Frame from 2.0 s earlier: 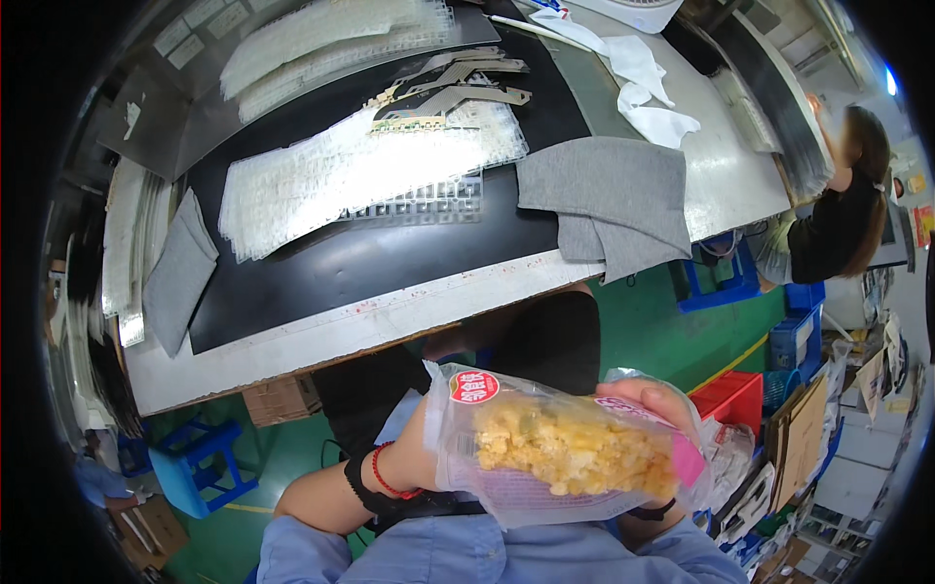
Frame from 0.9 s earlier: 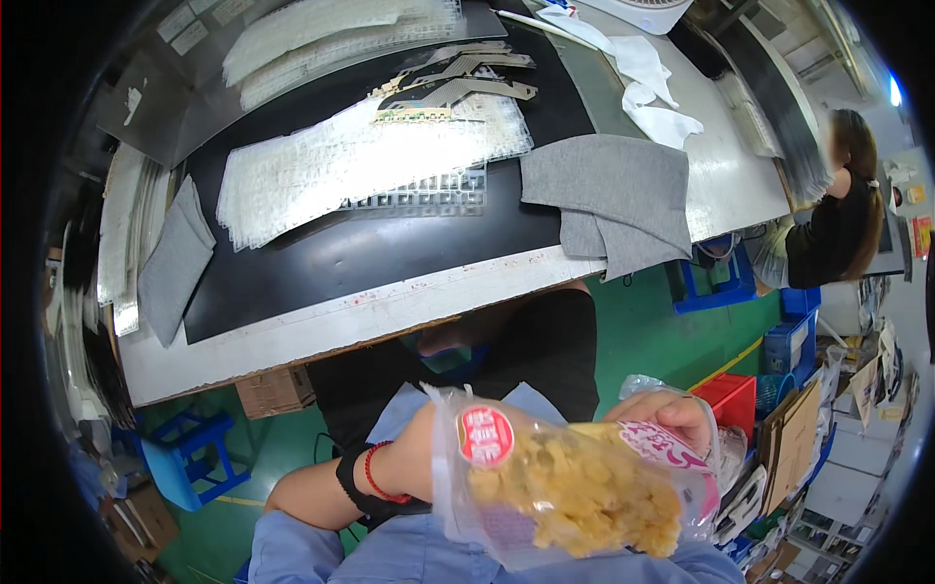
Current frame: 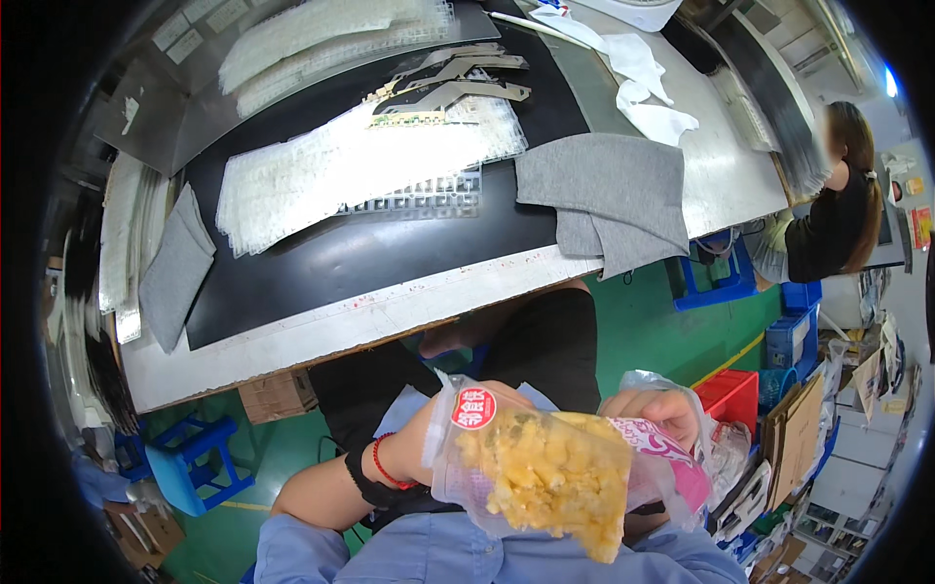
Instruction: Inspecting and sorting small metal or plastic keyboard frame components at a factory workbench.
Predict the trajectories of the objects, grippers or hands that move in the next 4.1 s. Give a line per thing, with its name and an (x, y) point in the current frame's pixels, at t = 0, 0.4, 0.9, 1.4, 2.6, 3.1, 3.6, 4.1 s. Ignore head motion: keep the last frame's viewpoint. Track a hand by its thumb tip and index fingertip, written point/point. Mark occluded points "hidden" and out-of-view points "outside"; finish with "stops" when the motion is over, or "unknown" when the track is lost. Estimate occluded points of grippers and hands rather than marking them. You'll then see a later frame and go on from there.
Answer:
clear snack packet with yellow pastry: (562, 467) (556, 488) (551, 487) (550, 459) (544, 537) (488, 546) (475, 551) (531, 524)
left hand: (484, 489)/(526, 412) (490, 478)/(524, 439) (490, 462)/(517, 447) (447, 392)/(513, 406) (458, 526)/(507, 499) (481, 567)/(531, 544) (468, 569)/(525, 547) (476, 516)/(528, 500)
right hand: (627, 465)/(648, 405) (634, 499)/(631, 434) (620, 501)/(623, 419) (596, 481)/(607, 401) (649, 524)/(648, 486) (669, 560)/(657, 563) (662, 574)/(655, 578) (650, 526)/(645, 510)

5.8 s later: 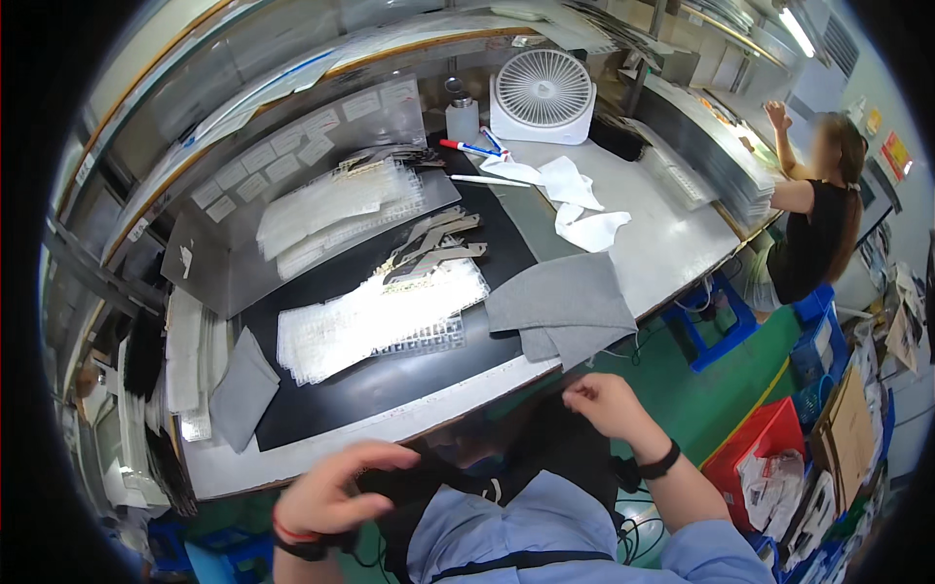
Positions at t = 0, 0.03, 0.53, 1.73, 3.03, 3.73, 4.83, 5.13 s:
large gray folded cloth: (564, 307) (564, 307) (554, 297) (538, 336) stops
small gray folded cloth: (244, 390) (244, 390) (251, 397) (234, 421) hidden hidden hidden hidden
white wiping cloth: (581, 209) (581, 209) (581, 209) (558, 199) (506, 184) stops
clear keyboard membrane sheet: hidden hidden hidden hidden (357, 263) (353, 246) (350, 233) (350, 234)
left hand: (387, 502)/(396, 452) (369, 494)/(375, 443) (253, 438)/(242, 416) (205, 369)/(219, 342) (275, 262)/(298, 261) (284, 272)/(294, 280) (277, 268)/(289, 271) (276, 270)/(288, 272)
right hand: (568, 396)/(570, 381) (570, 405)/(570, 394) (551, 327)/(553, 307) (552, 190)/(570, 185) (421, 212)/(428, 204) (424, 205)/(426, 200) (421, 208)/(422, 173) (422, 212)/(421, 170)

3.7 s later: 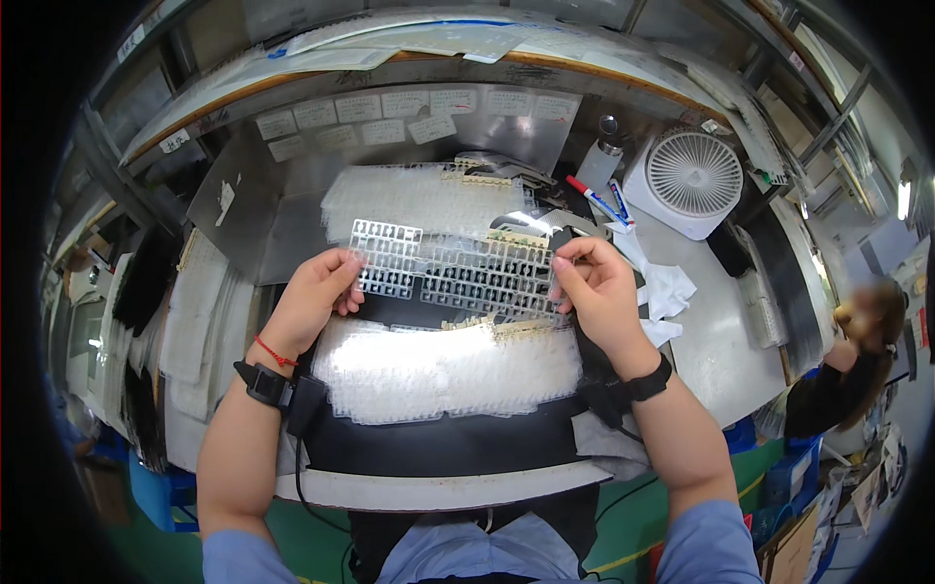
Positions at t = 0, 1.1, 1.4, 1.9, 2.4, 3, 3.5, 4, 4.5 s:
clear keyboard membrane sheet: (456, 269) (459, 254) (459, 255) (432, 212) (422, 202) (422, 202) (422, 202) (422, 202) hidden
clear keyboard membrane sheet: hidden hidden hidden (451, 364) (451, 364) (456, 309) (466, 288) (463, 269) (436, 219)
left hand: (354, 259)/(363, 272) (347, 251)/(361, 260) (346, 253)/(359, 260) (333, 242)/(347, 246) (336, 242)/(329, 220) (352, 253)/(373, 253) (372, 279)/(379, 287) (361, 259)/(374, 269) (340, 247)/(356, 242)
right hand: (558, 261)/(559, 254) (558, 267)/(569, 223) (556, 272)/(570, 220) (561, 266)/(571, 223) (553, 365)/(574, 318) (541, 294)/(567, 283) (554, 274)/(571, 259) (571, 264)/(568, 236) (573, 261)/(577, 224)

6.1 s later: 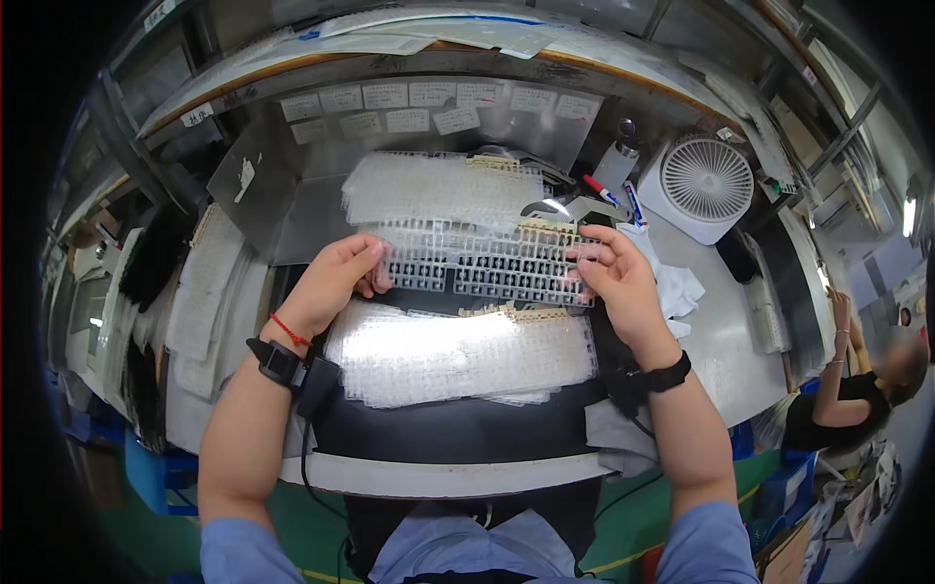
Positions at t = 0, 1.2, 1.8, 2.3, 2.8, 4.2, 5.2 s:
clear keyboard membrane sheet: (479, 261) (447, 190) (447, 190) (447, 190) (447, 190) hidden hidden
clear keyboard membrane sheet: hidden (464, 352) (470, 336) (485, 263) (481, 259) (449, 188) (449, 188)
clear keyboard membrane sheet: hidden hidden hidden hidden (463, 351) (488, 270) (487, 255)
left hand: (381, 246)/(391, 258) (357, 226)/(359, 207) (370, 236)/(390, 238) (388, 255)/(395, 267) (378, 243)/(389, 249) (392, 266)/(401, 270) (383, 249)/(394, 254)
right hand: (583, 266)/(580, 232) (561, 331)/(581, 299) (560, 298)/(581, 289) (578, 267)/(586, 247) (590, 256)/(591, 233) (575, 266)/(588, 264) (586, 261)/(583, 235)

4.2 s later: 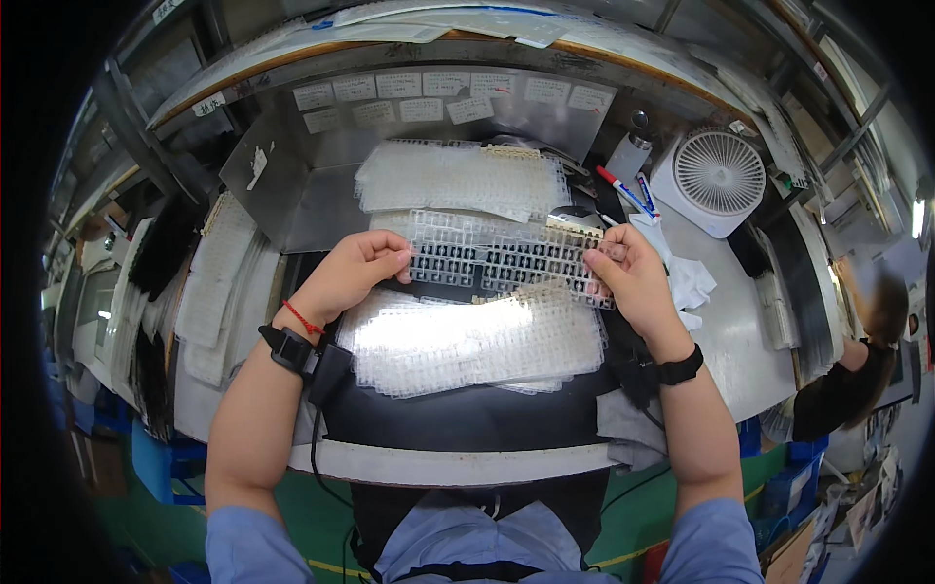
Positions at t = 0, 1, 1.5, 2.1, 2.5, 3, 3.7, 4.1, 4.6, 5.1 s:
clear keyboard membrane sheet: (501, 258) (500, 244) (502, 245) (491, 212) (479, 207) (498, 253) (494, 251) (500, 238) (466, 180) (466, 180)
left hand: (405, 253)/(414, 258) (396, 236)/(407, 242) (393, 236)/(404, 241) (379, 221)/(389, 222) (384, 225)/(392, 222) (389, 244)/(405, 230) (389, 247)/(403, 225) (386, 225)/(398, 229) (368, 214)/(370, 196) (379, 223)/(394, 217)
right hand: (588, 256)/(600, 254) (598, 250)/(595, 225) (600, 248)/(596, 226) (606, 246)/(606, 215) (587, 259)/(592, 222) (606, 260)/(580, 241) (598, 253)/(591, 236) (601, 252)/(598, 253) (576, 283)/(588, 269) (571, 291)/(585, 278)

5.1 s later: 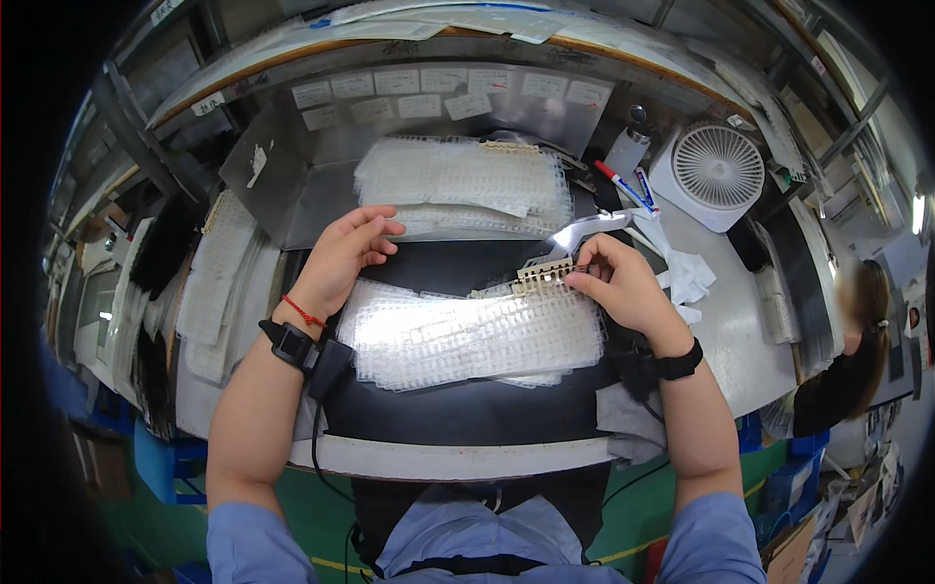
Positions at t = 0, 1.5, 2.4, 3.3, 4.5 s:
clear keyboard membrane sheet: (479, 321) (492, 191) (454, 178) stops
clear keyboard membrane sheet: hidden (479, 329) (480, 286) (507, 284) (503, 277)
left hand: (377, 219)/(392, 213) (395, 213)/(405, 203) (415, 230)/(420, 231) (377, 211)/(382, 183) (377, 201)/(388, 197)
right hand: (568, 284)/(582, 272) (626, 209)/(578, 219) (580, 262)/(573, 228) (604, 232)/(601, 223) (575, 274)/(570, 254)

